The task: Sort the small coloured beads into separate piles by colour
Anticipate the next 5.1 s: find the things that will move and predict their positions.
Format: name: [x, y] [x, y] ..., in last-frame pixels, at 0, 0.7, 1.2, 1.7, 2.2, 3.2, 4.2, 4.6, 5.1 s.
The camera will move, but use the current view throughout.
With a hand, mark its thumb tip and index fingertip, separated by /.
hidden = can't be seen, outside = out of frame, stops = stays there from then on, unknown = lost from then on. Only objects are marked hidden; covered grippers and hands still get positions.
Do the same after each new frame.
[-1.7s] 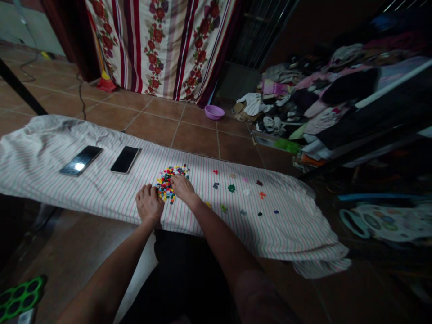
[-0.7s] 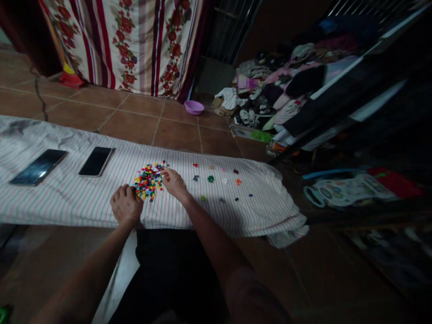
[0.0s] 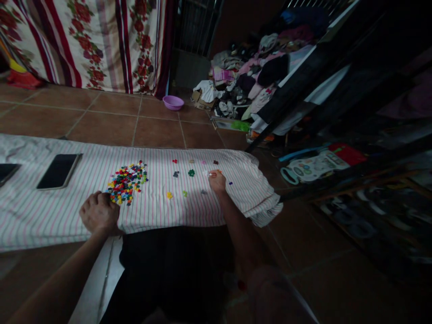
yellow bead: hidden hidden hidden hidden [138, 189] [138, 187] [173, 195] stops
right hand: [212, 177]/[208, 173] [209, 177]/[206, 173] [200, 174]/[198, 169] [145, 192]/[139, 189] [138, 190]/[136, 187] [138, 189]/[137, 186] [175, 197]/[171, 194] [174, 196]/[170, 191] [173, 198]/[169, 189]

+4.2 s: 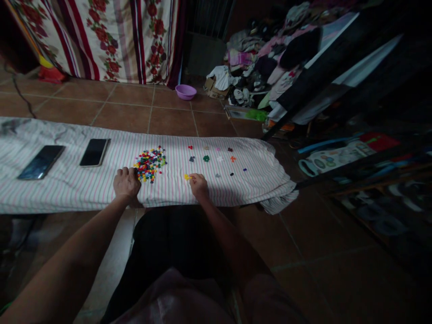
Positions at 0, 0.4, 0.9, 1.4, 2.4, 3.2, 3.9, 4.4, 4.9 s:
yellow bead: hidden hidden hidden hidden [158, 171] [187, 176] [186, 176] [187, 175] hidden
right hand: [192, 179]/[188, 177] [191, 179]/[187, 175] [190, 180]/[186, 173] [190, 178]/[187, 171] [158, 171]/[155, 169] [190, 176]/[184, 174] [185, 178]/[183, 173] [185, 176]/[184, 174] [188, 172]/[184, 169]

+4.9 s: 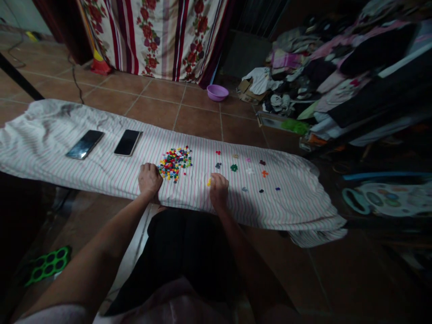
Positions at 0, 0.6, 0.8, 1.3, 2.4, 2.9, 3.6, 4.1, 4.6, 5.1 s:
red bead: hidden [184, 177] [184, 175] [197, 166] [221, 153] hidden hidden hidden hidden hidden
white bead: hidden hidden hidden hidden hidden hidden hidden [185, 157] [186, 156] [219, 161]
right hand: [213, 179]/[209, 176] [185, 177]/[182, 172] [184, 177]/[181, 174] [198, 168]/[194, 165] [223, 156]/[219, 152] [210, 154]/[205, 152] [184, 160]/[180, 157] [186, 160]/[182, 159] [189, 161]/[185, 158] [218, 165]/[213, 161]

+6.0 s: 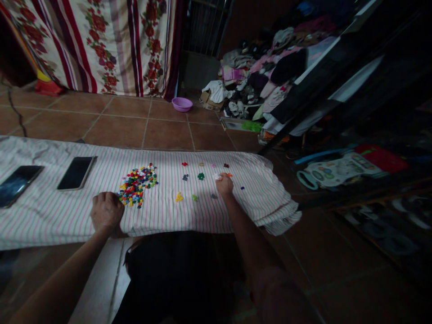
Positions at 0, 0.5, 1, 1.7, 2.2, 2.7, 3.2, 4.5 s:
white bead: hidden hidden hidden hidden [145, 175] [171, 176] [214, 178] hidden
right hand: [220, 181]/[217, 175] [219, 180]/[215, 175] [171, 179]/[165, 177] [147, 179]/[144, 177] [149, 178]/[144, 177] [176, 180]/[169, 178] [216, 182]/[213, 178] unknown

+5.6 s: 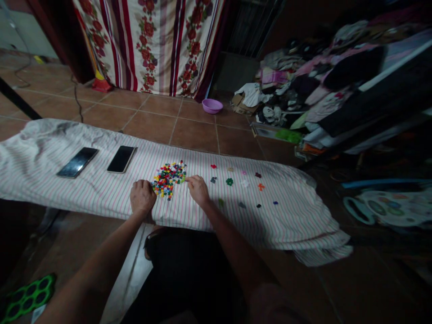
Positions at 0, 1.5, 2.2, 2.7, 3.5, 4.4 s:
lime green bead: [186, 179] [196, 184] [233, 195] [227, 203] [220, 202] [222, 199]
left hand: [149, 187]/[150, 188] [149, 189]/[149, 187] [148, 188]/[148, 188] [150, 190]/[148, 189] [150, 190]/[149, 189] [153, 198]/[152, 190]
right hand: [190, 183]/[184, 181] [199, 188]/[194, 183] [235, 199]/[231, 193] [230, 208]/[226, 200] [222, 207]/[220, 198] [222, 199]/[221, 194]

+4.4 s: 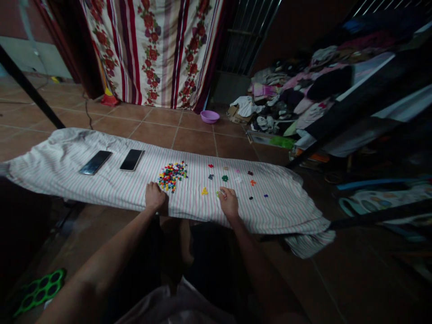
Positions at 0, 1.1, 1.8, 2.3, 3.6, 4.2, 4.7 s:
orange bead: hidden [173, 188] [175, 188] [195, 185] [253, 186] hidden hidden
left hand: [160, 192]/[158, 186] [172, 202]/[161, 190] [171, 203]/[161, 190] [171, 204]/[161, 190] [168, 207]/[159, 192] [170, 205]/[160, 191] [172, 204]/[161, 190]
right hand: [219, 193]/[218, 189] [176, 191]/[171, 189] [176, 191]/[173, 191] [196, 187]/[194, 185] [258, 189]/[253, 185] [248, 185]/[244, 181] [185, 193]/[181, 191]

